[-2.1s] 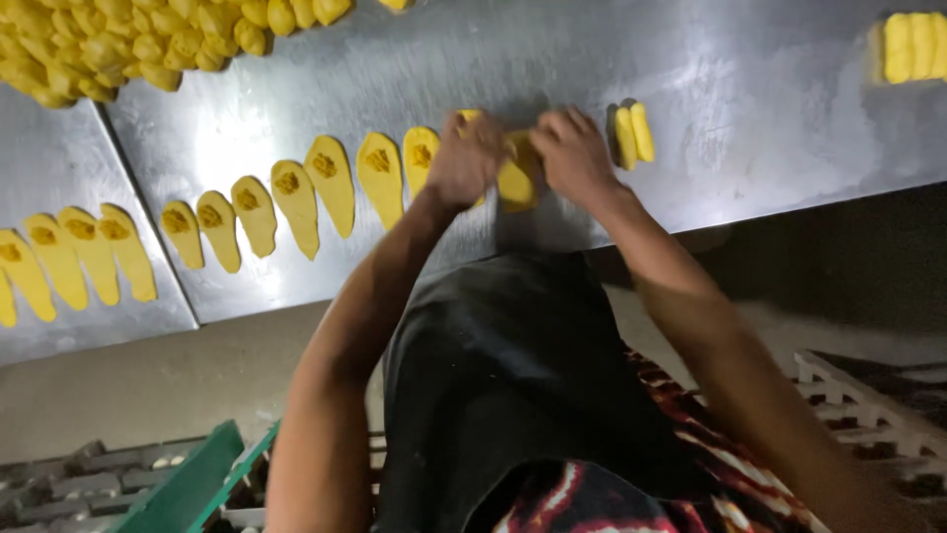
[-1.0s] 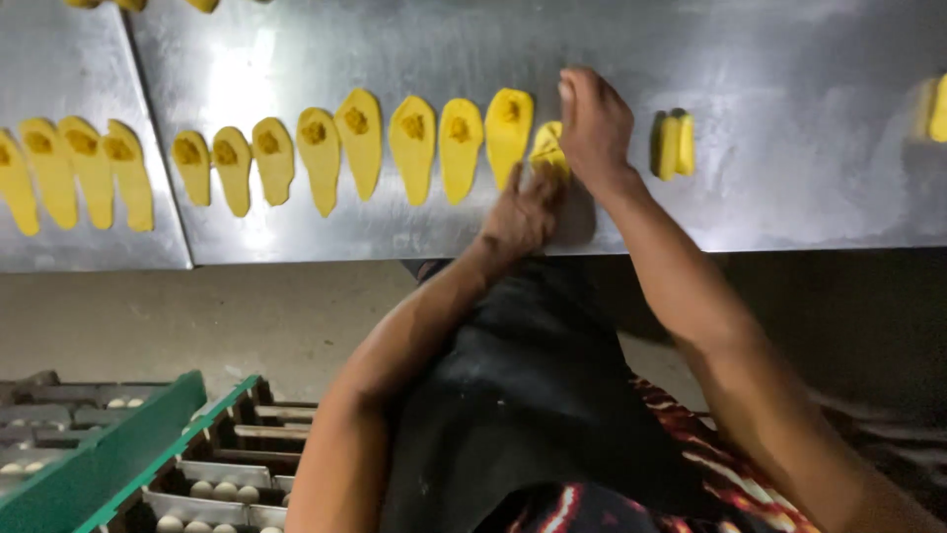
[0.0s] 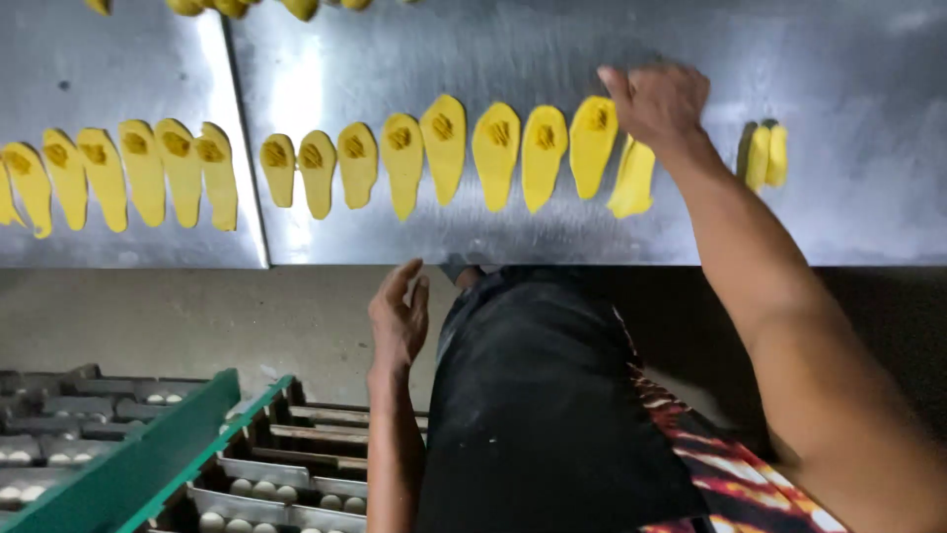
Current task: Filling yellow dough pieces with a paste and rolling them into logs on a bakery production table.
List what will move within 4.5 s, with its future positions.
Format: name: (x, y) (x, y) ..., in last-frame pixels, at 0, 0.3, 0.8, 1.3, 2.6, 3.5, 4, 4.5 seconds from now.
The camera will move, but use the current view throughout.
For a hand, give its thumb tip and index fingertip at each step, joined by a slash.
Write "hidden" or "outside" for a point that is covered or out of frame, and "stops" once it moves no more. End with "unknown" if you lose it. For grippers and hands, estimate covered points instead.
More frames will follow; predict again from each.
yellow filled dough piece: (635, 175) (623, 177) (639, 178) (609, 143) (759, 137) stops
yellow filled dough piece: (592, 145) (592, 145) (592, 145) (592, 145) (589, 128) (573, 148) (561, 151) (561, 155)
left hand: (417, 270)/(411, 254) (425, 272)/(423, 253) (417, 256)/(416, 237) (406, 232)/(405, 215) (573, 124)/(579, 104) (585, 211)/(590, 176) (515, 233)/(527, 207) (439, 225)/(438, 198)
right hand: (618, 68)/(635, 85) (609, 84)/(626, 99) (589, 219)/(635, 170) (587, 157)/(620, 112) (628, 127)/(622, 94) (569, 82)/(577, 74) (535, 34)/(565, 46) (554, 45)/(571, 62)

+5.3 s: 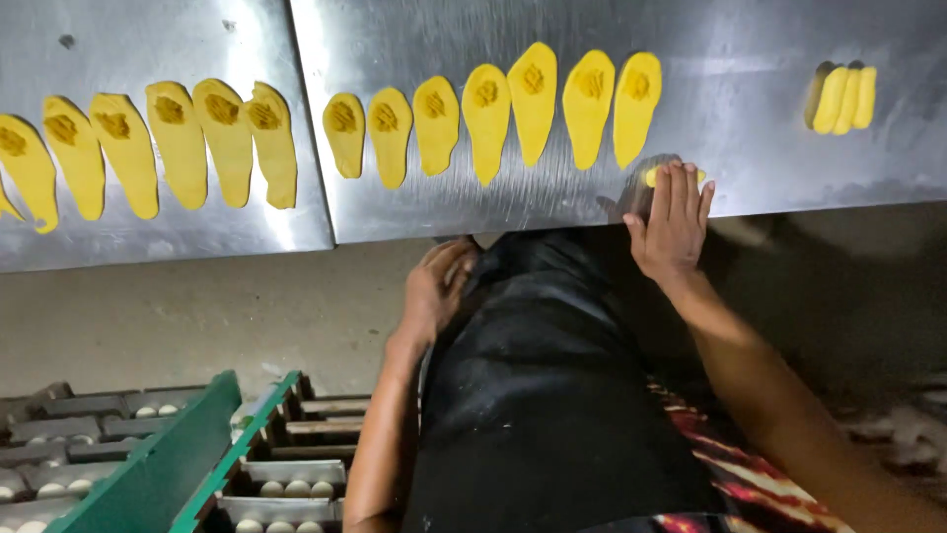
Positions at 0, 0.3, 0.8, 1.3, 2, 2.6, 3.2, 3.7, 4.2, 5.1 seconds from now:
yellow filled dough piece: (673, 176) (705, 162) (758, 138) (883, 130) stops
yellow filled dough piece: (636, 107) (636, 107) (636, 107) (636, 107) (686, 165) (698, 132) (691, 145) (687, 149) (679, 153) hidden
left hand: (469, 264)/(469, 247) (458, 266)/(457, 252) (504, 206)/(500, 195) (647, 126)/(666, 103) (664, 154)/(663, 138) (674, 174)/(674, 150) (555, 254)/(564, 226) unknown
right hand: (631, 200)/(668, 157) (696, 62)/(769, 23) (759, 153)/(781, 139) (730, 112)/(730, 90) (732, 147)/(739, 131) (734, 116)/(731, 116) (683, 28)/(704, 41) (679, 43)/(695, 64) (685, 48)/(695, 70) (696, 87)/(768, 47)

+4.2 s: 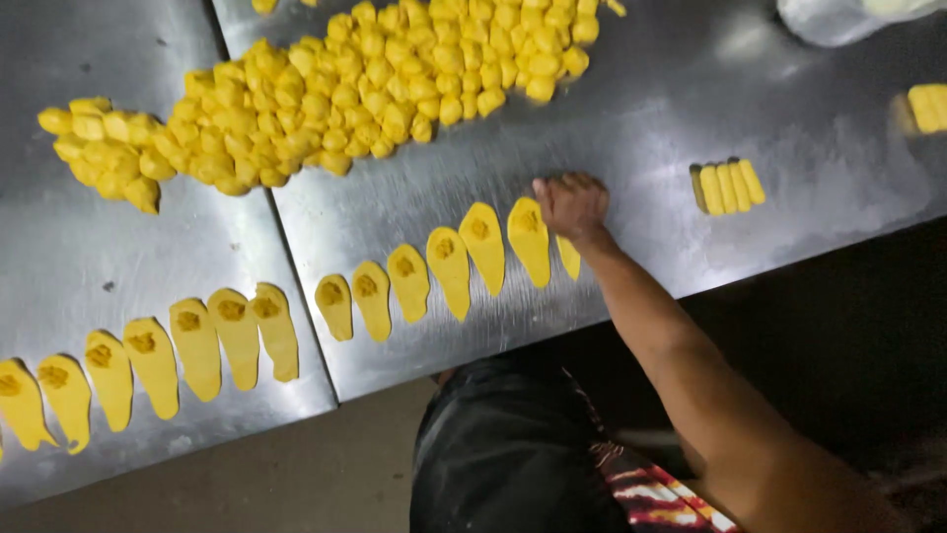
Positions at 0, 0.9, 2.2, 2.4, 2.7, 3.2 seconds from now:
yellow filled dough piece: (570, 255) hidden (791, 164) stops
yellow filled dough piece: (530, 238) (530, 238) (619, 227) (626, 228) (621, 232) (614, 230)
left hand: (434, 530)/(431, 505) (389, 497)/(383, 495) (605, 197)/(612, 183) (606, 233)/(608, 222) (608, 230)/(607, 216) (613, 230)/(604, 224)
right hand: (537, 182)/(554, 193) (560, 206)/(603, 163) (641, 188)/(634, 183) (658, 222)/(651, 216) (654, 221)/(646, 202) (635, 237)/(633, 224)

